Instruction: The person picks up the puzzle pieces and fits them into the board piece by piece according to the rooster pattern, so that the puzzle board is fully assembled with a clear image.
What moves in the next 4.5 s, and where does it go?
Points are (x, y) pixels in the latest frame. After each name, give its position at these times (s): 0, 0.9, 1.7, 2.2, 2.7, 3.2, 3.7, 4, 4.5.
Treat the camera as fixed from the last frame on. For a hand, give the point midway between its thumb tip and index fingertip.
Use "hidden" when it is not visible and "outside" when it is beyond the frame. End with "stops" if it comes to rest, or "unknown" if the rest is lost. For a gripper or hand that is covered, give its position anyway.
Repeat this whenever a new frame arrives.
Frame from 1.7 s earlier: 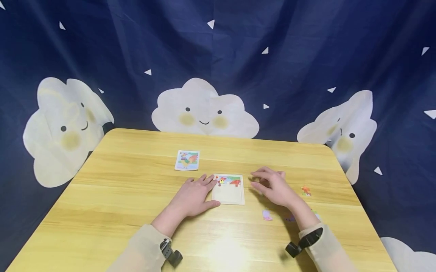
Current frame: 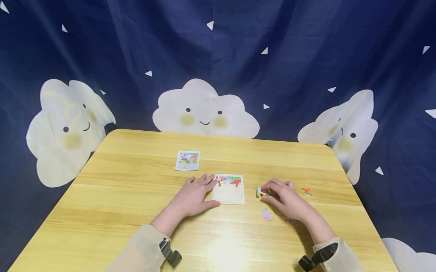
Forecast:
rooster chest puzzle piece: (261, 193) (240, 187) (228, 188) (221, 187) stops
right hand: (260, 196) (240, 187) (227, 188) (220, 190) stops

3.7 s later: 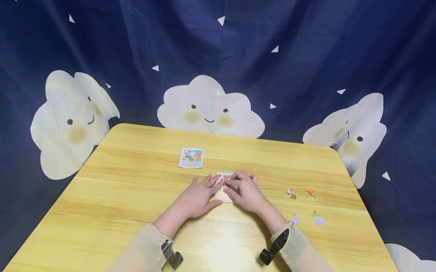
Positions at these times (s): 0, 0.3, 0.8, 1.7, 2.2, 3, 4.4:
right hand: (223, 187) (222, 186) (223, 189) (222, 188) (223, 187) (234, 186) (281, 192)

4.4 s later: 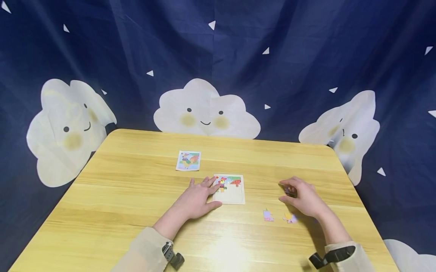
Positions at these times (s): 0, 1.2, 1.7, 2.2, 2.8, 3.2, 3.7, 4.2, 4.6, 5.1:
green rooster body puzzle piece: (290, 191) (288, 191) (283, 189) (278, 192) (268, 192) (261, 190) (255, 189) (246, 187) (236, 187) (230, 187)
right hand: (279, 191) (285, 194) (283, 190) (278, 192) (269, 192) (261, 191) (255, 191) (246, 189) (236, 189) (231, 189)

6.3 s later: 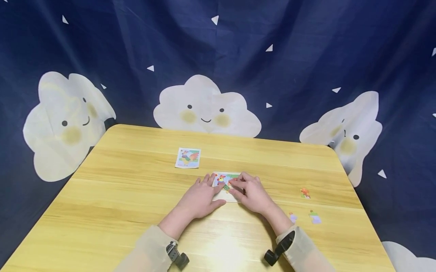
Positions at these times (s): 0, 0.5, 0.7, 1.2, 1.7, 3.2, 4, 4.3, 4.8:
right hand: (228, 187) (226, 187) (226, 187) (226, 187) (226, 188) (258, 188) (305, 191) (307, 190) (307, 196)

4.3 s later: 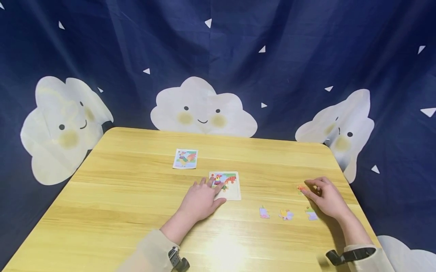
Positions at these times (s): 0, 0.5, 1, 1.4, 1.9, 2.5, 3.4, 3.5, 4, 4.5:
orange rooster tail puzzle piece: (302, 189) (304, 190) (300, 189) (299, 188) (277, 185) (244, 185) (230, 184) stops
right hand: (303, 187) (303, 193) (301, 191) (300, 191) (277, 187) (243, 187) (232, 187) stops

